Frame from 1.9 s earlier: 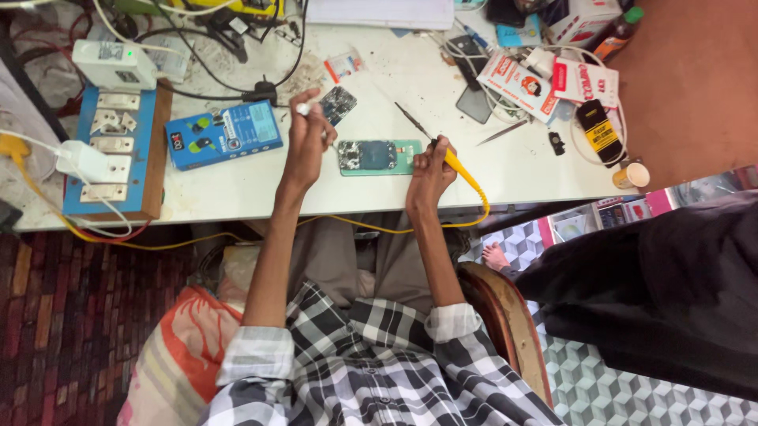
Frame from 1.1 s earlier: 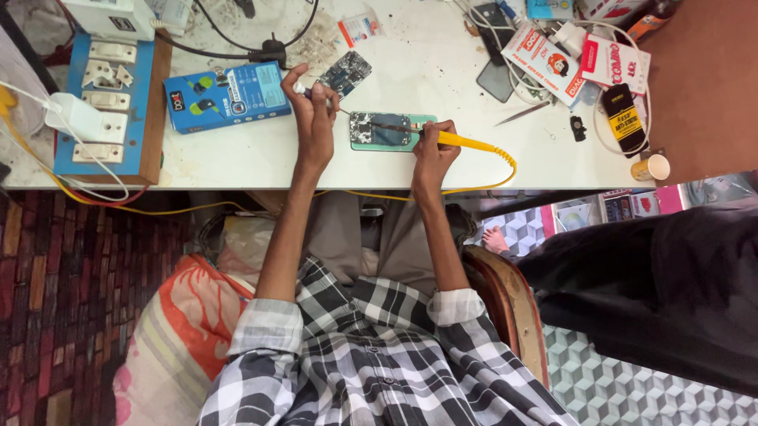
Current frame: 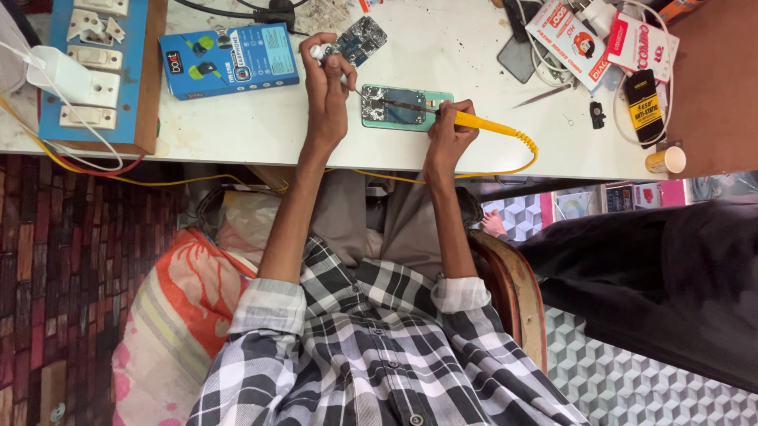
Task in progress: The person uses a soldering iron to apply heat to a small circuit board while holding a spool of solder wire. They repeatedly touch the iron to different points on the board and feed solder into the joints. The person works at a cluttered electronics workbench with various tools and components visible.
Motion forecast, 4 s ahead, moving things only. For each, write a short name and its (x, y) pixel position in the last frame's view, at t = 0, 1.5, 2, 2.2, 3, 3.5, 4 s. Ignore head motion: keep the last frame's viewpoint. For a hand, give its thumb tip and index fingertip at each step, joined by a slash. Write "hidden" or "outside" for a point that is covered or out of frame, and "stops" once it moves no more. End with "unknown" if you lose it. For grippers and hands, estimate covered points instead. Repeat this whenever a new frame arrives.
yellow soldering iron: (456, 117) (454, 117) (449, 115) (447, 114) (416, 84) (452, 105) (457, 115)
left hand: (331, 58)/(337, 40) (344, 63)/(348, 40) (345, 62)/(349, 42) (346, 54)/(347, 39) (346, 54)/(345, 46) (340, 57)/(340, 47) (339, 54)/(341, 46)
right hand: (448, 102)/(447, 118) (449, 99)/(444, 114) (443, 99)/(441, 114) (440, 97)/(440, 112) (403, 67)/(416, 85) (438, 92)/(449, 87) (453, 96)/(451, 114)

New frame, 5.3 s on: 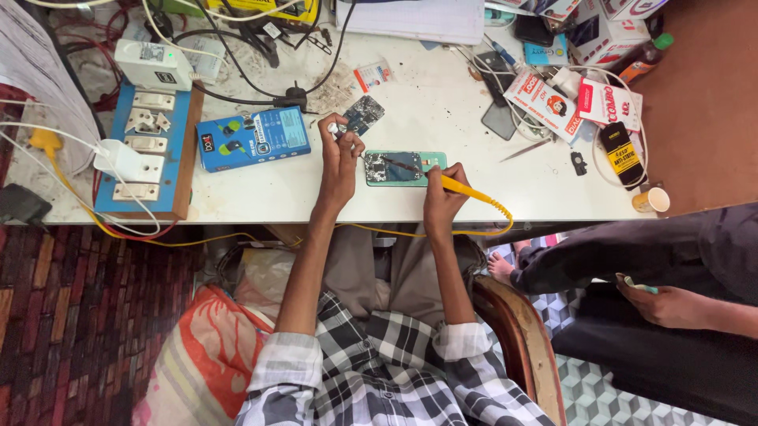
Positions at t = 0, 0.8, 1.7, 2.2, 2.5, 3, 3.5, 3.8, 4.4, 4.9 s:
yellow soldering iron: (443, 181) (444, 179) (439, 182) (428, 177) (430, 166) (416, 131) (482, 167) (475, 172) (472, 173) (453, 164)
small white spool of solder wire: (334, 129) (341, 130) (343, 132) (344, 133) (346, 134) (350, 133) (345, 132) stops
right hand: (437, 165)/(441, 182) (435, 165)/(439, 182) (431, 167)/(437, 186) (421, 161)/(432, 180) (423, 153)/(435, 173) (409, 118)/(418, 132) (477, 149)/(468, 154) (464, 162)/(469, 152) (480, 165)/(463, 161) (441, 149)/(444, 157)

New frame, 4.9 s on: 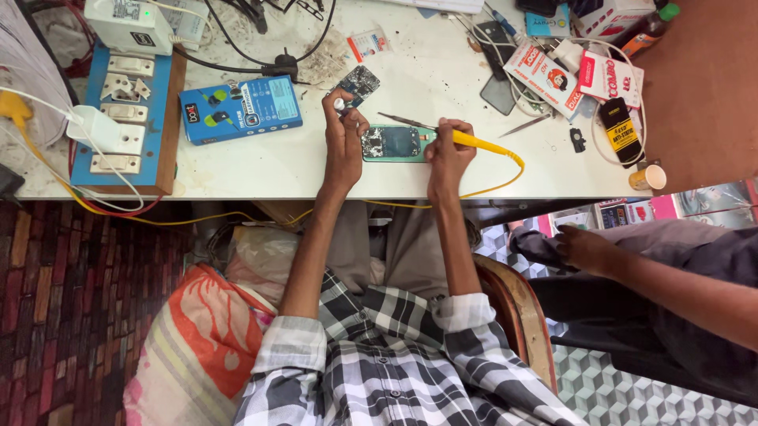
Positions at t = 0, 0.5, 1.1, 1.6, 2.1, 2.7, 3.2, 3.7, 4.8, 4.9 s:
yellow soldering iron: (456, 137) (448, 149) (447, 148) (448, 147) (450, 147) (440, 151) (425, 147) (435, 131) (441, 132) (444, 130)
small white spool of solder wire: (340, 104) (337, 106) (336, 105) (338, 105) (338, 104) (338, 104) (343, 102) (348, 103) (351, 107) (354, 111)
left hand: (352, 108)/(352, 97) (348, 108)/(350, 98) (349, 110)/(351, 98) (350, 110)/(352, 100) (350, 109)/(352, 97) (351, 107)/(353, 97) (357, 106)/(355, 92) (362, 106)/(359, 94) (367, 113)/(362, 101) (371, 114)/(366, 99)
right hand: (444, 122)/(446, 130) (437, 134)/(445, 144) (439, 134)/(443, 144) (439, 133)/(441, 144) (440, 132)/(444, 144) (430, 137)/(438, 147) (410, 131)/(424, 145) (421, 114)/(435, 136) (413, 118)/(438, 143) (418, 115)/(443, 136)

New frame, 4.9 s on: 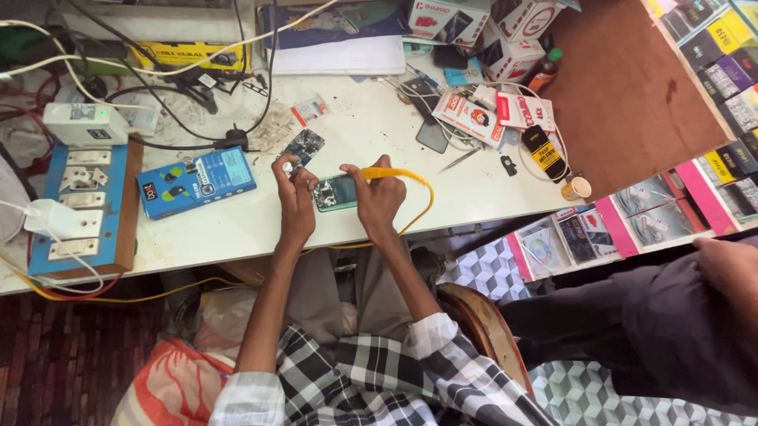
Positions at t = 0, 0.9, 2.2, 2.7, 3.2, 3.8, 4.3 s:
yellow soldering iron: (372, 173) (399, 184) (399, 187) (401, 187) (397, 189) stops
right hand: (346, 164)/(372, 179) (382, 174)/(396, 172) (387, 173)/(396, 174) (385, 172)/(396, 172) (380, 174)/(393, 173) (377, 175)/(391, 171) (378, 175)/(388, 168)

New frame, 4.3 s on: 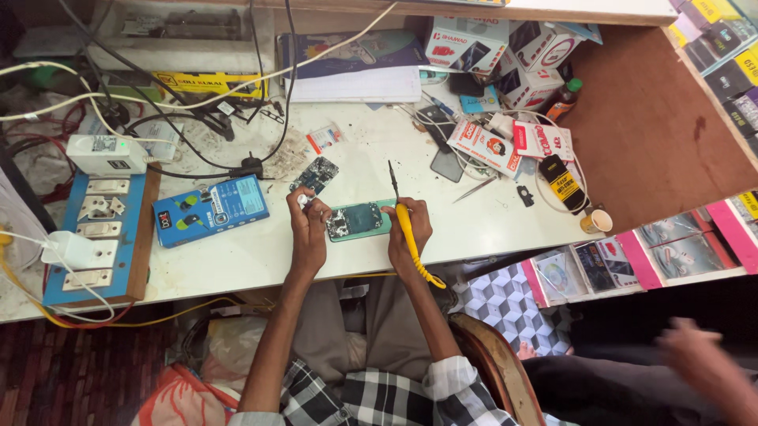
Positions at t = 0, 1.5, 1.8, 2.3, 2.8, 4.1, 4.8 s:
yellow soldering iron: (404, 218) (375, 231) (373, 229) (417, 210) (412, 210) (404, 206) (416, 202)
right hand: (388, 207)/(399, 200) (368, 224)/(373, 215) (370, 228)/(370, 214) (403, 199)/(410, 198) (403, 198)/(405, 208) (394, 194)/(395, 204) (405, 192)/(406, 200)

